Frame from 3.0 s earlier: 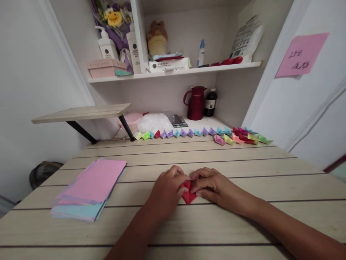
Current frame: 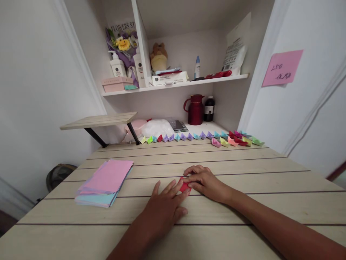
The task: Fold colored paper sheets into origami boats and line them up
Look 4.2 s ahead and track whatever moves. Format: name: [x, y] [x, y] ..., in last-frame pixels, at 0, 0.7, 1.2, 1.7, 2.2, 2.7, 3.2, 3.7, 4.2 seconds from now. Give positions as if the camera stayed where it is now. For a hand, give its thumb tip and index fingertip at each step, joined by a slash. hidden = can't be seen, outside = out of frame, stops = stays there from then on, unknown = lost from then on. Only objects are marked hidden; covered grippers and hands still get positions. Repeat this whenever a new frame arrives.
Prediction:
left hand: [186, 212]/[193, 193] [181, 195]/[184, 184] [180, 192]/[181, 188] [180, 189]/[183, 192] [181, 186]/[182, 189] [181, 188]/[184, 191] [180, 185]/[182, 189] [178, 187]/[181, 186] [181, 187]/[183, 170]
right hand: [189, 185]/[182, 183] [193, 193]/[188, 185] [191, 194]/[187, 185] [190, 185]/[190, 188] [188, 180]/[189, 185] [188, 183]/[188, 187] [187, 183]/[189, 188] [188, 178]/[187, 181] [186, 180]/[190, 181]

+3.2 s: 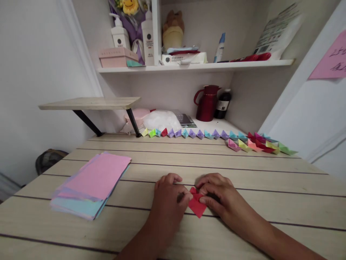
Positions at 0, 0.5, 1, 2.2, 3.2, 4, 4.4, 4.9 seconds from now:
red folded origami paper: [197, 203] [198, 201] [197, 200] [193, 195] [196, 198] [197, 200] [193, 195] [190, 191]
left hand: [190, 196]/[192, 203] [187, 198]/[190, 198] [190, 199]/[194, 176] [175, 218]/[196, 199] [173, 219]/[187, 199] [193, 214]/[194, 190] [188, 195]/[192, 192] [184, 193]/[183, 191]
right hand: [200, 196]/[202, 202] [200, 187]/[198, 191] [196, 189]/[201, 191] [203, 206]/[196, 207] [204, 223]/[197, 201] [199, 218]/[193, 197] [199, 202]/[191, 198] [198, 187]/[198, 198]

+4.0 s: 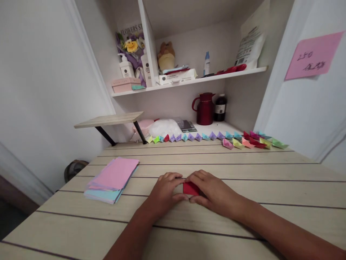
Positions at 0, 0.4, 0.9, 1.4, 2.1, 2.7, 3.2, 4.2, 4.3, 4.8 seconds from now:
red folded origami paper: [190, 188] [187, 185] [184, 181] [187, 188] [191, 178] [187, 186] [189, 187] [188, 188] [189, 188] [189, 185]
left hand: [187, 199]/[188, 181] [183, 185]/[188, 183] [180, 184]/[180, 182] [184, 183]/[183, 188] [190, 179]/[187, 181] [183, 181]/[180, 189] [186, 184]/[185, 183] [182, 188]/[185, 191] [181, 187]/[186, 191] [183, 192]/[187, 196]
right hand: [191, 201]/[187, 186] [191, 189]/[185, 187] [188, 176]/[190, 186] [185, 184]/[183, 180] [190, 173]/[194, 177] [200, 183]/[188, 170] [195, 188]/[195, 193] [195, 190]/[193, 191] stops

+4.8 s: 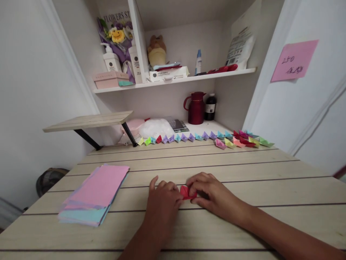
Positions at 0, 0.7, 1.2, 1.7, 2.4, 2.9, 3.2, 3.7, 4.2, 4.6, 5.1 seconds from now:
left hand: [180, 202]/[185, 206] [181, 194]/[183, 199] [180, 193]/[181, 199] [179, 195]/[182, 196] [180, 193]/[181, 195] [179, 195]/[182, 191] [181, 196]/[192, 188] [180, 196]/[191, 191] [178, 195]/[188, 188] [172, 190]/[177, 174] [174, 189]/[172, 175]
right hand: [193, 200]/[192, 198] [189, 190]/[190, 195] [191, 190]/[193, 195] [192, 193]/[193, 196] [190, 191]/[196, 194] [194, 190]/[186, 190] [192, 191]/[189, 194] [197, 186]/[186, 179] [193, 224]/[182, 197] [188, 224]/[182, 195] [195, 203]/[185, 197]

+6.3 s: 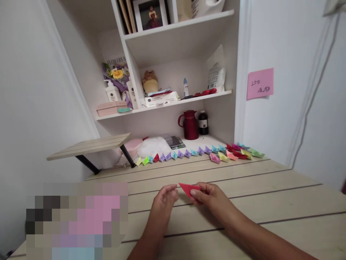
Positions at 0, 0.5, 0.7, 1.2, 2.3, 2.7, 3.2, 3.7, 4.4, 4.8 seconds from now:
red folded origami paper: [190, 191] [187, 199] [187, 200] [194, 202] [187, 201] [190, 203] [191, 203] [194, 206] [191, 208] [189, 206]
left hand: [178, 190]/[178, 188] [186, 200]/[189, 203] [186, 202]/[190, 209] [192, 204]/[194, 210] [182, 196]/[187, 201] [184, 198]/[187, 206] [186, 199]/[192, 200] [187, 199]/[193, 202] [188, 200]/[188, 199] [186, 199]/[186, 197]
right hand: [190, 190]/[194, 200] [188, 202]/[192, 209] [193, 205]/[191, 189] [194, 196]/[199, 200] [192, 205]/[184, 189] [193, 201]/[186, 195] [191, 204]/[185, 193] [195, 202]/[191, 204] [193, 203]/[186, 196] [189, 202]/[196, 206]

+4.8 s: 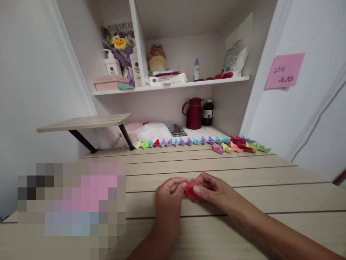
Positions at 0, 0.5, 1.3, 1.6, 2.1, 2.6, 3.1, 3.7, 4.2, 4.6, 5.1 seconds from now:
red folded origami paper: [191, 190] [194, 191] [191, 182] [192, 184] [192, 183] [201, 198] [186, 183] [195, 192] [193, 195] [192, 196] [194, 185]
left hand: [188, 183]/[188, 181] [191, 184]/[189, 182] [193, 185]/[194, 194] [191, 186]/[190, 190] [194, 186]/[193, 194] [196, 187]/[197, 175] [187, 183]/[188, 187] [193, 192]/[195, 195] [190, 191]/[194, 192] [190, 192]/[196, 196] [179, 185]/[182, 188]
right hand: [193, 187]/[198, 191] [194, 195]/[202, 197] [192, 188]/[197, 194] [192, 190]/[191, 179] [192, 194]/[197, 199] [211, 206]/[209, 216] [200, 175]/[198, 184] [198, 190]/[197, 196] [195, 191]/[193, 197] [197, 191]/[195, 196] [198, 183]/[201, 189]

